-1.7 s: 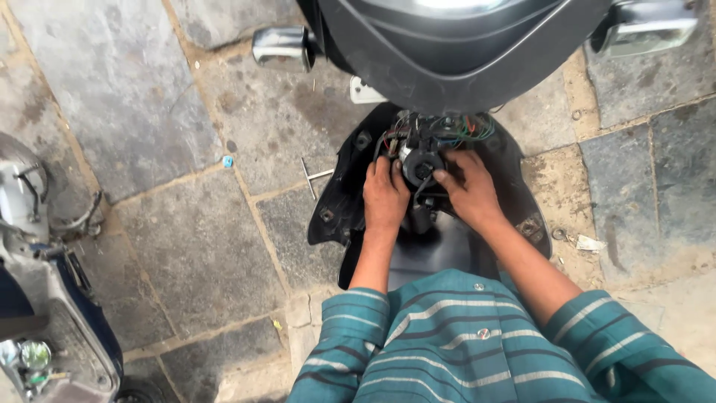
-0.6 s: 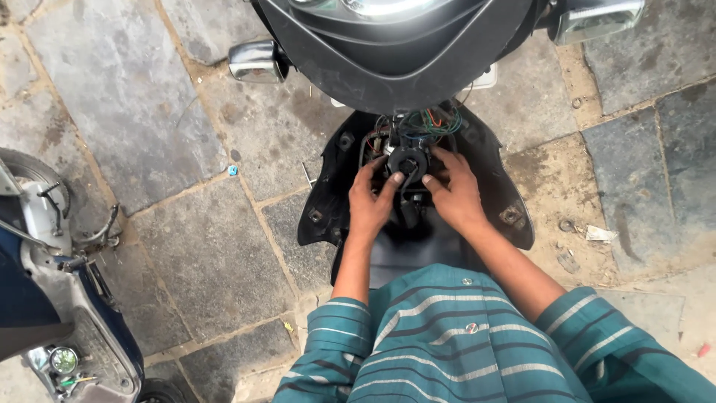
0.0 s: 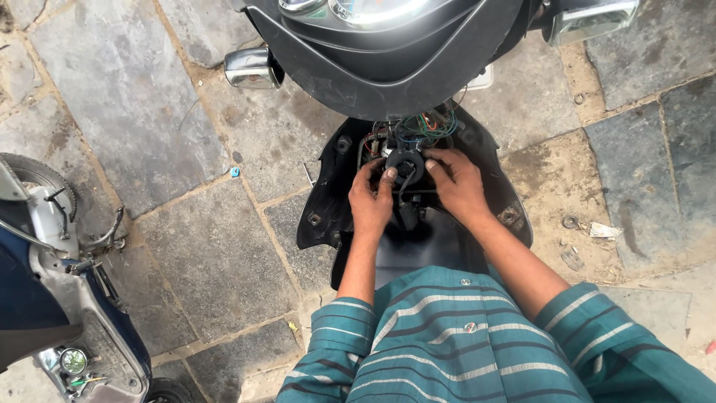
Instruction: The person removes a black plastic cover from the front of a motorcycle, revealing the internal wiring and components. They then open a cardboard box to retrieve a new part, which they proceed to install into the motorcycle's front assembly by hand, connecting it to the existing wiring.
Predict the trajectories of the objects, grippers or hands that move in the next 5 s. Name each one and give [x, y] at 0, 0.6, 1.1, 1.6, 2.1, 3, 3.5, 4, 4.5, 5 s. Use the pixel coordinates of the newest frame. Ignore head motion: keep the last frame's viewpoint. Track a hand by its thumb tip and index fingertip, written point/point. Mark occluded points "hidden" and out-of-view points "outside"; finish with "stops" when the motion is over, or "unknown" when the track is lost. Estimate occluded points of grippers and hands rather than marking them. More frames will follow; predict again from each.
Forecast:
right hand: [429, 164]/[426, 153] [433, 166]/[427, 158] [431, 171]/[436, 157] [419, 193]/[431, 170] [414, 171]/[433, 155] [414, 161]/[421, 151] [402, 167]/[419, 150] [408, 167]/[422, 153] [397, 168]/[424, 152] [401, 167]/[417, 156]

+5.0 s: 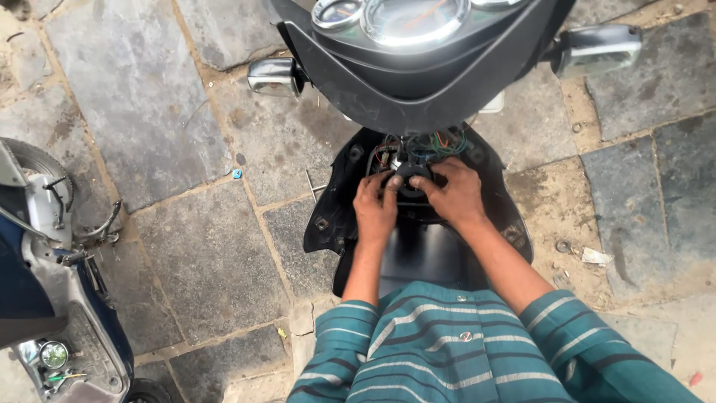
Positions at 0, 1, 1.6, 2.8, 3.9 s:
left hand: [397, 179]/[390, 172] [402, 171]/[390, 167] [399, 170]/[390, 168] [403, 196]/[393, 166] [404, 198]/[391, 169]
right hand: [415, 180]/[431, 171] [421, 176]/[430, 168] [421, 171]/[432, 167] [433, 184]/[437, 171] [464, 213]/[479, 162]

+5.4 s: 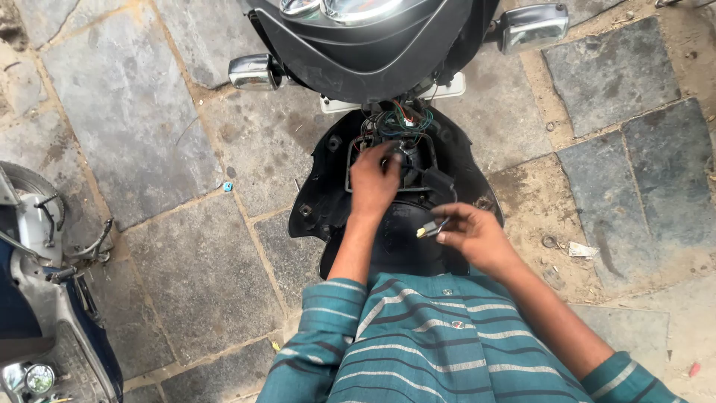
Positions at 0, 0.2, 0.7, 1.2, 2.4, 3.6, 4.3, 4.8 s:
round black switch unit with cable and plug: [403, 169] [402, 168] [388, 165] stops
wiring harness lead with connector: [358, 149] [358, 149] [358, 149] [359, 139] [358, 164] [358, 176] stops
left hand: [396, 157]/[393, 140] [395, 155]/[392, 137] [339, 156]/[333, 140] [362, 137]/[354, 132] [354, 174]/[348, 150] [366, 185]/[346, 181] [365, 184]/[341, 175] [366, 189]/[350, 170]
right hand: [442, 239]/[435, 212] [437, 237]/[434, 223] [432, 235]/[436, 222] [430, 234]/[434, 223] [427, 230]/[435, 219] stops

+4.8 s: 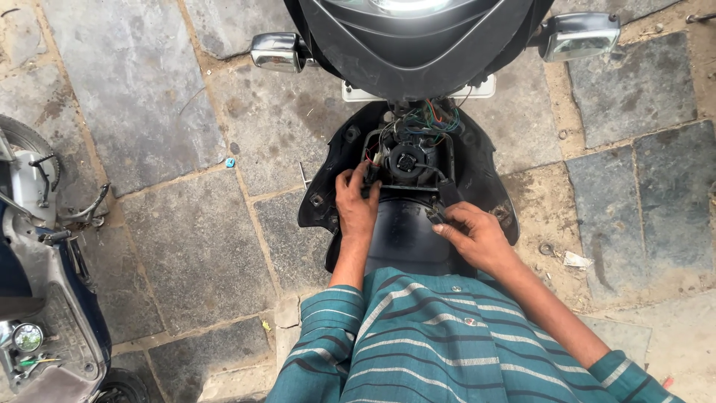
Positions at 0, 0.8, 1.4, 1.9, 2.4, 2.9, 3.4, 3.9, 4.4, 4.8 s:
left hand: [377, 183]/[364, 162] [370, 187]/[360, 162] [392, 185]/[385, 159] [418, 144]/[393, 122] [406, 124]/[390, 111] [402, 119]/[403, 124] [402, 125]/[410, 129] [403, 126]/[410, 130] [407, 123]/[409, 139] [405, 124]/[406, 142]
right hand: [437, 229]/[446, 222] [434, 220]/[440, 209] [434, 220]/[438, 211] [436, 212]/[441, 205] [416, 174]/[425, 172] [413, 160]/[421, 159] [415, 159]/[423, 160] [415, 160]/[423, 162] [417, 160]/[424, 166] [419, 157]/[425, 140]

